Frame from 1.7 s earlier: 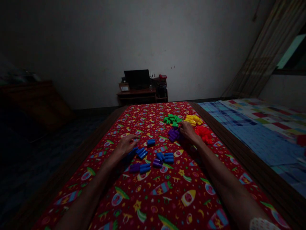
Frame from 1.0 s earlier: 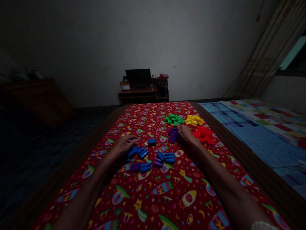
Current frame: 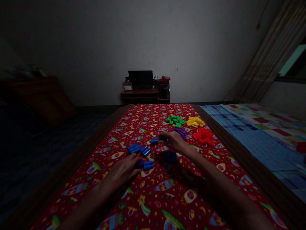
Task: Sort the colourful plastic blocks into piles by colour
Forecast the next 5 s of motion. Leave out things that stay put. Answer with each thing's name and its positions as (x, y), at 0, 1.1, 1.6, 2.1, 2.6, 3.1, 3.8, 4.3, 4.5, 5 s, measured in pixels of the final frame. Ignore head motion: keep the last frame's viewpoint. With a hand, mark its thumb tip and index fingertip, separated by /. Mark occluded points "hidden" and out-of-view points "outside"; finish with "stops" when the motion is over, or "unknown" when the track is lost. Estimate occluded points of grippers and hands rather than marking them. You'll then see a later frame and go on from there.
purple plastic block: (140, 164) (179, 136) hidden hidden hidden hidden hidden hidden hidden hidden
blue plastic block: (172, 157) (172, 157) (170, 155) (180, 149) (204, 157) stops
blue plastic block: (165, 155) (165, 155) (165, 156) (173, 156) (180, 153) (188, 150) (192, 150) (196, 150) stops
blue plastic block: (154, 141) (154, 141) (154, 142) (154, 160) (158, 155) (158, 155) (158, 155) (153, 162) (160, 163) (193, 151)
blue plastic block: (146, 151) (146, 151) (151, 154) (152, 164) stops
blue plastic block: (134, 149) hidden hidden hidden (147, 161) hidden hidden (149, 157) stops
left hand: (140, 168)/(143, 162) (144, 137)/(146, 137) (152, 148)/(153, 139) (158, 155)/(162, 152) (148, 152)/(152, 147) (151, 159)/(155, 152) (151, 159)/(156, 156) (143, 150)/(147, 146) (144, 151)/(148, 149) (144, 151)/(148, 148)
right hand: (161, 142)/(159, 139) (179, 140)/(179, 137) (168, 160)/(164, 152) (182, 155)/(182, 150) (175, 164)/(167, 155) (183, 158)/(179, 152) (192, 152)/(190, 154) (155, 167)/(152, 163) (163, 163)/(161, 165) (187, 151)/(185, 150)

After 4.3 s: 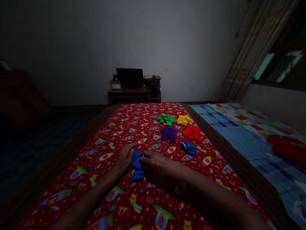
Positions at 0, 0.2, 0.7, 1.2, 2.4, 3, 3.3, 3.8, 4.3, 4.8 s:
blue plastic block: (144, 160) (151, 161) (183, 147) (186, 154) hidden hidden hidden hidden hidden hidden
blue plastic block: (138, 164) (138, 164) (138, 164) (143, 164) (180, 162) (176, 164) (177, 150) (180, 149) hidden hidden
blue plastic block: (136, 155) (136, 155) (136, 155) (136, 155) (136, 155) (136, 155) (136, 155) (139, 164) hidden hidden
blue plastic block: (138, 175) (138, 175) (138, 175) (138, 175) (138, 175) (138, 175) (138, 175) (138, 175) (139, 176) (155, 168)
left hand: (134, 150)/(138, 145) (135, 151)/(139, 149) (135, 150)/(139, 148) (133, 150)/(138, 147) (139, 155)/(144, 152) (139, 155)/(144, 152) (139, 155)/(143, 151) (138, 151)/(138, 139) (138, 181)/(145, 165) (159, 174)/(162, 167)
right hand: (146, 166)/(143, 162) (155, 161)/(153, 163) (177, 147)/(175, 147) (146, 168)/(143, 165) (191, 145)/(186, 144) (183, 172)/(170, 165) (176, 157)/(169, 153) (145, 163)/(141, 159) (185, 153)/(179, 149) (162, 175)/(154, 169)

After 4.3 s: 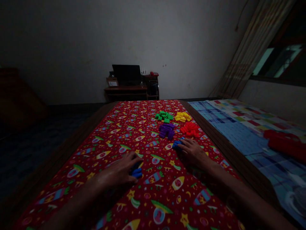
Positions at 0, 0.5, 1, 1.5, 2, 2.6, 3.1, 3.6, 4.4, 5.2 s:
blue plastic block: (137, 173) (153, 165) (165, 155) (178, 151) hidden hidden hidden hidden hidden hidden
left hand: (137, 178)/(143, 162) (157, 170)/(160, 163) (165, 158)/(167, 153) (180, 164)/(179, 145) (188, 160)/(186, 139) (185, 155)/(186, 138) (119, 136)/(120, 129) (100, 137)/(105, 137) (99, 138)/(106, 139) (99, 140)/(105, 139)
right hand: (183, 149)/(177, 146) (160, 172)/(152, 166) (189, 150)/(186, 148) (193, 154)/(192, 141) (188, 158)/(187, 141) (190, 150)/(188, 138) (207, 121)/(202, 123) (206, 125)/(202, 126) (206, 126)/(203, 127) (195, 108)/(188, 111)

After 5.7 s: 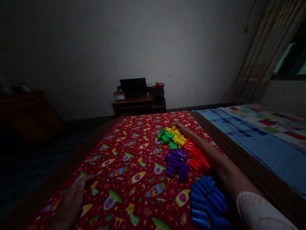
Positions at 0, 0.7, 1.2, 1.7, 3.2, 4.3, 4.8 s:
pile of green blocks: (167, 138) (129, 177) (128, 185) (126, 192) hidden hidden hidden
pile of yellow blocks: (177, 136) (146, 169) (151, 167) (137, 208) hidden hidden hidden
pile of red blocks: (196, 157) (187, 170) (190, 164) (153, 178) hidden hidden hidden
pile of purple blocks: (177, 164) (174, 185) (175, 173) (166, 197) hidden hidden hidden
pile of blue blocks: (208, 202) (209, 207) (209, 192) (200, 207) hidden hidden hidden
heap of mixed-colour blocks: hidden hidden hidden hidden (112, 202) (110, 191) (109, 196)
right hand: (176, 119)/(168, 125) (150, 133)/(141, 138) (203, 154)/(194, 152) (139, 162)/(136, 166) (129, 156)/(129, 145) (125, 163)/(123, 156) (117, 197)/(118, 166)

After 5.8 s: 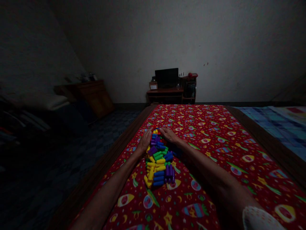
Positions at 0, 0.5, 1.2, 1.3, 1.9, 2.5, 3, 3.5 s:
heap of mixed-colour blocks: (159, 160) (157, 159) (156, 155) (159, 156) (160, 152) (181, 162) (179, 159) (190, 162)
left hand: (150, 132)/(155, 130) (156, 126)/(160, 127) (146, 165)/(144, 145) (147, 175)/(145, 149) (139, 142)/(140, 135) (181, 139)/(185, 135) (180, 125)/(181, 127) (178, 173)/(178, 151)
right hand: (158, 128)/(159, 136) (164, 138)/(160, 135) (172, 167)/(165, 155) (185, 161)/(178, 151) (228, 151)/(224, 144) stops

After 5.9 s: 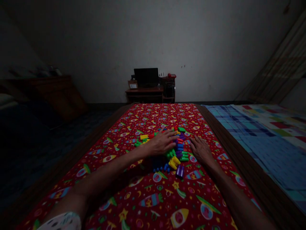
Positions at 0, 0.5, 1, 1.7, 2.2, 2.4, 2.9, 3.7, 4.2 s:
heap of mixed-colour blocks: (166, 149) (161, 140) (160, 142) (165, 143) (163, 141) (162, 141) (158, 140) (156, 143) (156, 143)
purple plastic block: hidden hidden hidden (187, 136) (187, 136) (187, 136) (187, 136) (187, 136) (198, 125)
left hand: (176, 146)/(181, 140) (170, 158)/(176, 155) (185, 135)/(183, 134) (144, 137)/(146, 132) (195, 170)/(199, 161) (186, 161)/(191, 156) (192, 142)/(193, 138) (132, 131)/(135, 129) (128, 135)/(130, 132)
right hand: (192, 145)/(190, 138) (191, 144)/(190, 138) (191, 145)/(190, 139) (192, 144)/(190, 139) (192, 144)/(190, 139) (193, 143)/(191, 138) (195, 142)/(191, 138) (192, 141)/(190, 133) (196, 125)/(198, 121)

